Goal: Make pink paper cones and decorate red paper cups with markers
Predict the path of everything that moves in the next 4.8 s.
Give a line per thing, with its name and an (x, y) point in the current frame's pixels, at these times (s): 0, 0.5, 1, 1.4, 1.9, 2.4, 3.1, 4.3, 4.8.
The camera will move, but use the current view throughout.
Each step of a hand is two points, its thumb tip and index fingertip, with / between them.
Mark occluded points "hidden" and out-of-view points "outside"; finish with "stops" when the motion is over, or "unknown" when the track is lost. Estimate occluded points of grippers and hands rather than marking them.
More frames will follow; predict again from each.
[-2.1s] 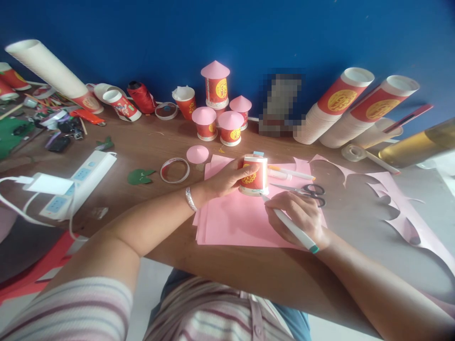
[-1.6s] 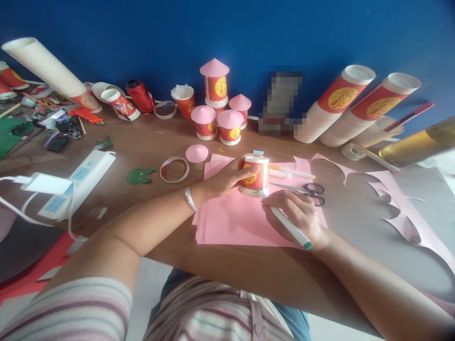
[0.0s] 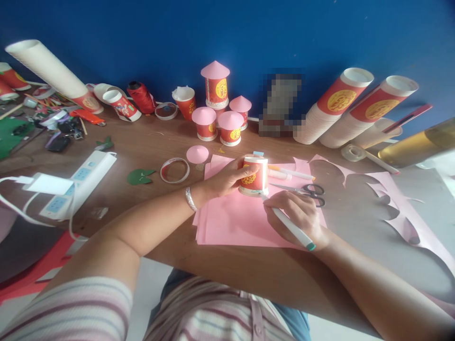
left hand: (262, 166)/(265, 165) (258, 165)/(268, 159) (259, 166)/(265, 162) (261, 173)/(263, 160) (262, 173)/(259, 173) (261, 171)/(265, 172) (261, 172)/(267, 172) (261, 172)/(265, 173) (261, 173)/(264, 174)

